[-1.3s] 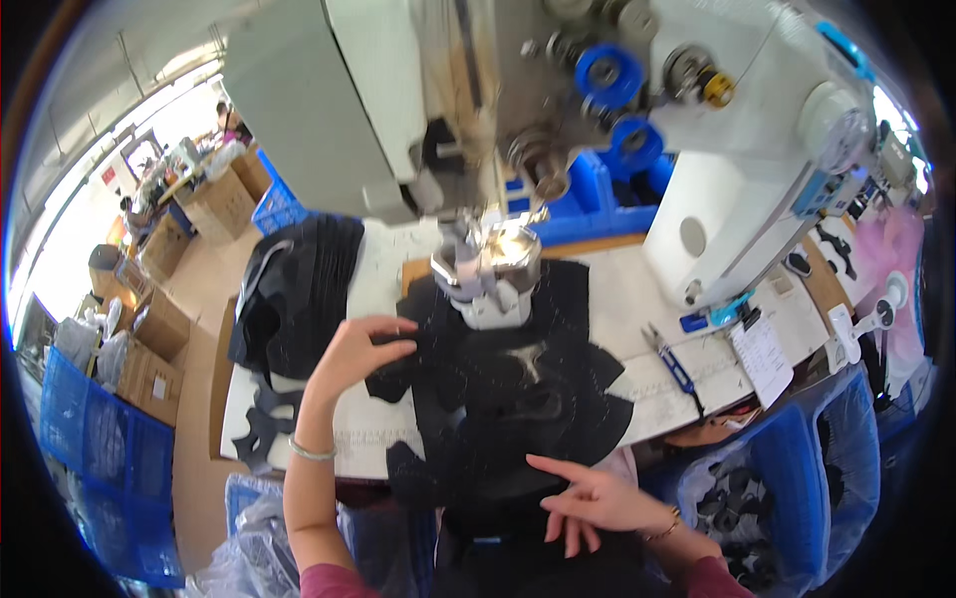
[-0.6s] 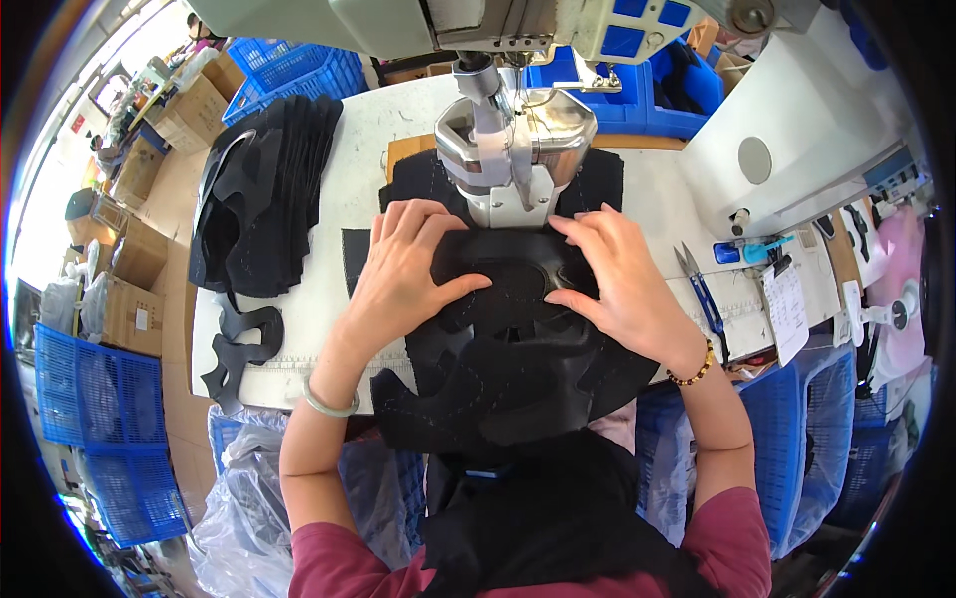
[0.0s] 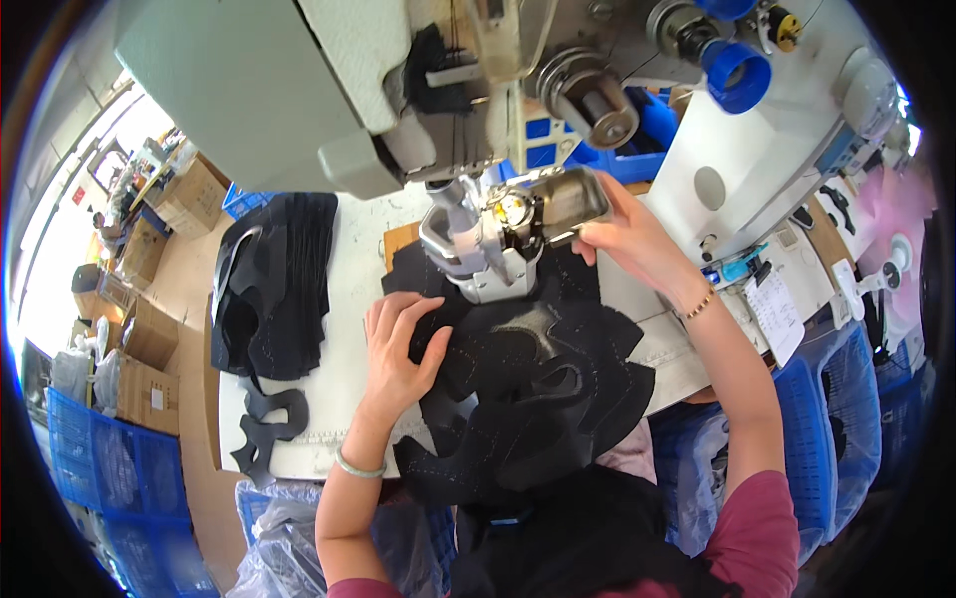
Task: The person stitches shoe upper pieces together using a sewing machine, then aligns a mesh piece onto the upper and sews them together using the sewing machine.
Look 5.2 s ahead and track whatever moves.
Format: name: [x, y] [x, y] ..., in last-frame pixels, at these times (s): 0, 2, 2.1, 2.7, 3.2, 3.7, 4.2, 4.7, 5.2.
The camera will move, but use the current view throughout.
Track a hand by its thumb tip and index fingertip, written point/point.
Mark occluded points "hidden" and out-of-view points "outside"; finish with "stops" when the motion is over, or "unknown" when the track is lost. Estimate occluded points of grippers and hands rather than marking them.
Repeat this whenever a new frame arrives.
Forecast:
shiny metal bobbin cover: [572, 202] [558, 224] stops
small black screwdriver: hidden [591, 230] [586, 227] [587, 215] [585, 215] [586, 217] [584, 216] [608, 225] [612, 276]
left hand: [447, 332]/[435, 303] [457, 284]/[462, 257] [453, 282]/[463, 256] [442, 287]/[458, 260] unknown
right hand: [575, 233]/[561, 178] [598, 250]/[589, 218] [593, 243]/[581, 215] [596, 238]/[585, 209] [595, 231]/[573, 205] [592, 235]/[578, 211] [591, 232]/[576, 209] [614, 246]/[605, 227] [598, 264]/[578, 264]

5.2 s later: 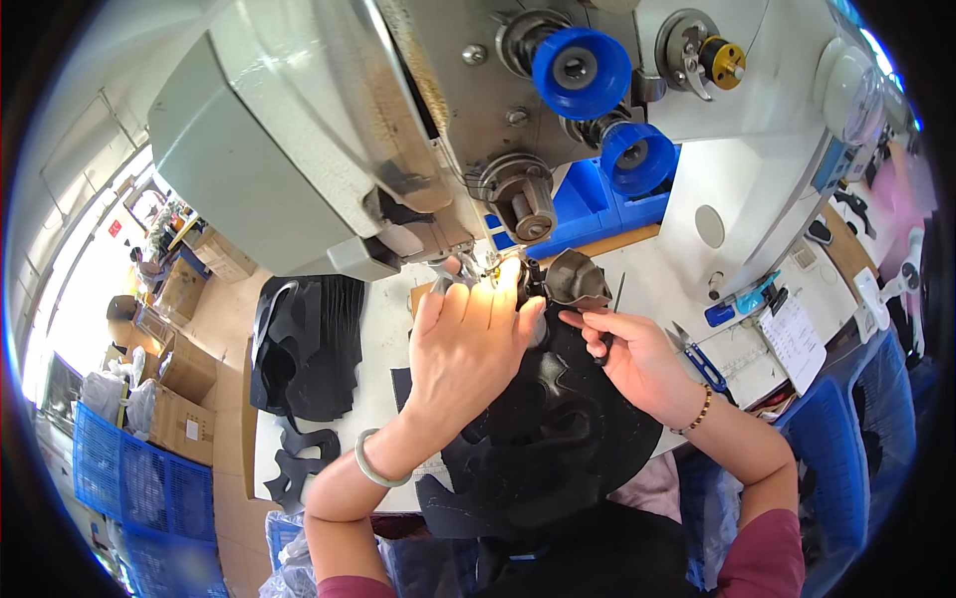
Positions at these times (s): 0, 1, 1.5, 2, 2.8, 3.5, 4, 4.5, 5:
shiny metal bobbin cover: [448, 294] [460, 295] [405, 329] [413, 330] stops
small black screwdriver: [611, 324] [525, 406] [483, 400] hidden hidden hidden hidden hidden hidden
left hand: [521, 308]/[513, 280] [503, 327]/[460, 276] [424, 388]/[408, 344] [395, 329]/[400, 321] [408, 307]/[418, 285] [405, 300]/[413, 286] [414, 301]/[420, 284] stops
right hand: [596, 315]/[579, 316] [524, 424]/[516, 423] [500, 412]/[480, 399] [530, 347]/[553, 340] [529, 326]/[556, 324] [526, 324]/[555, 324] [536, 325]/[561, 328] [525, 328]/[554, 325] [522, 327]/[553, 325]

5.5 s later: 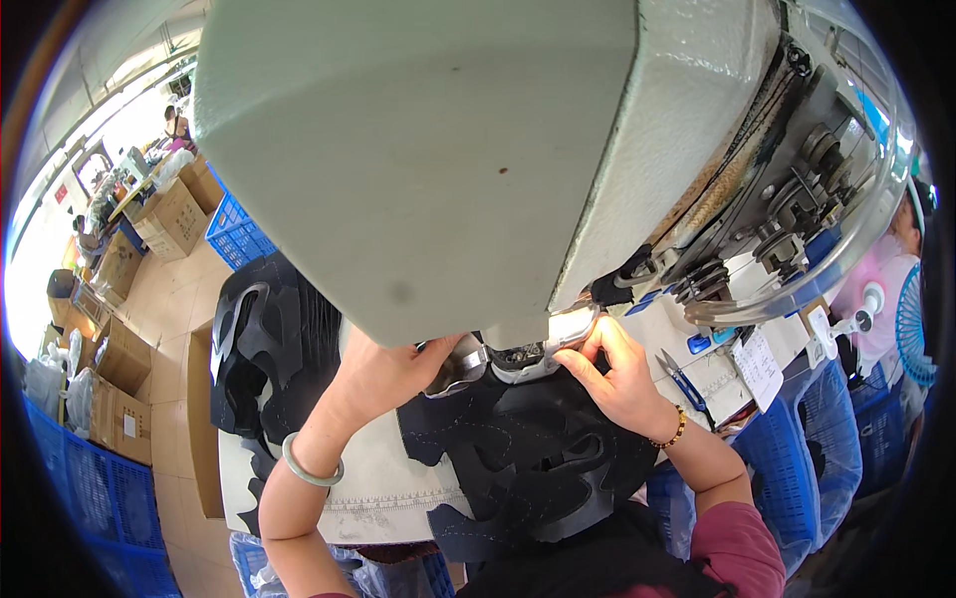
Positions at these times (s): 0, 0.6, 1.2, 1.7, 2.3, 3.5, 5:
left hand: [456, 332]/[465, 314] [460, 331]/[464, 319] [454, 327]/[460, 314] [451, 328]/[456, 326] [457, 331]/[459, 314] [452, 331]/[454, 319] [448, 336]/[447, 326]

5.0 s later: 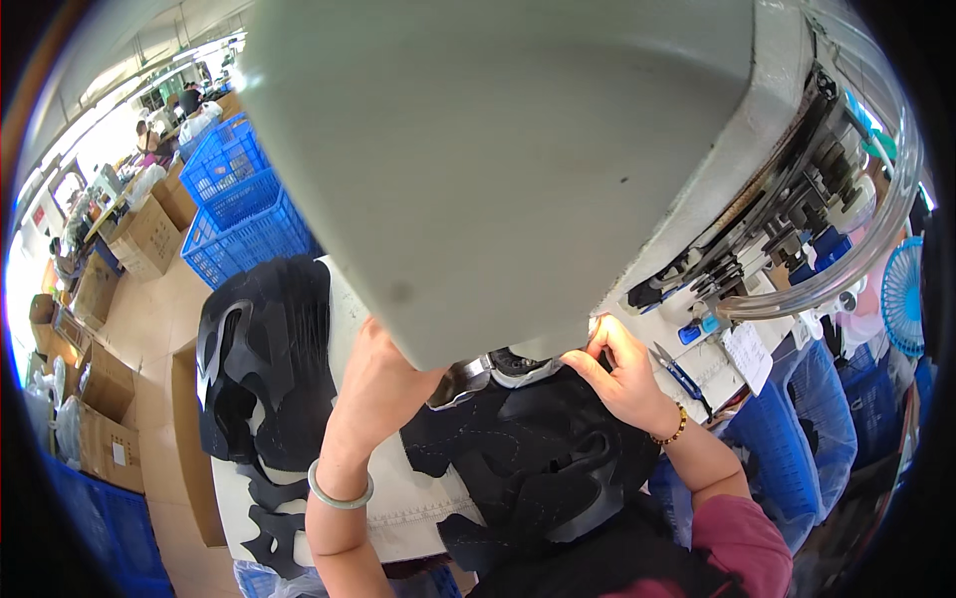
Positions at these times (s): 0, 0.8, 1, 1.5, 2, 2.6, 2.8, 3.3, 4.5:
left hand: [450, 346]/[449, 336] [451, 350]/[448, 336] [448, 351]/[447, 335] [454, 344]/[454, 336] [451, 347]/[452, 337] [443, 349]/[445, 342] [443, 347]/[454, 336] [446, 346]/[449, 334] [430, 342]/[435, 339]
right hand: [565, 360]/[592, 359] [562, 365]/[589, 366] [562, 366]/[588, 366] [563, 365]/[588, 366] [562, 365]/[589, 366] [561, 364]/[573, 347] [561, 364]/[574, 349] [559, 363]/[584, 357] [575, 368]/[592, 363]

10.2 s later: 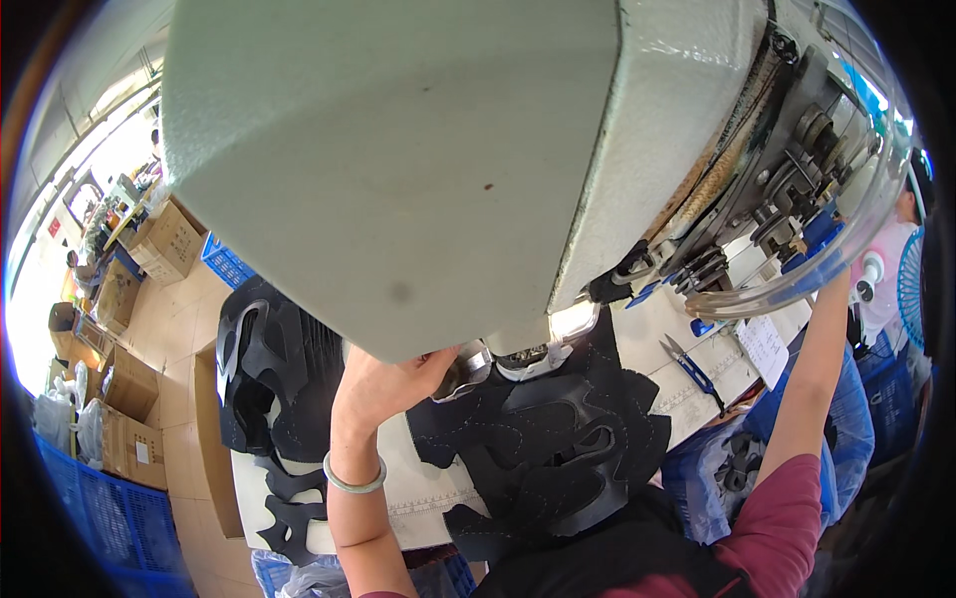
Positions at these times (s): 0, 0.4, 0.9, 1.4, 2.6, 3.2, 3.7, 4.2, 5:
stack of black stitched shoe uppers: [547, 454] [547, 454] [547, 454] [547, 454] [547, 454] [547, 454] [547, 454] [547, 454] [528, 446]
shiny metal bobbin cover: [465, 371] [465, 371] [465, 371] [498, 334] stops
left hand: [454, 338]/[453, 329] [452, 338]/[452, 327] [425, 315]/[430, 313] [444, 303]/[447, 292] [604, 456]/[625, 464] [656, 519]/[665, 504] [509, 484]/[534, 479] [379, 456]/[390, 453] [278, 461]/[272, 470]

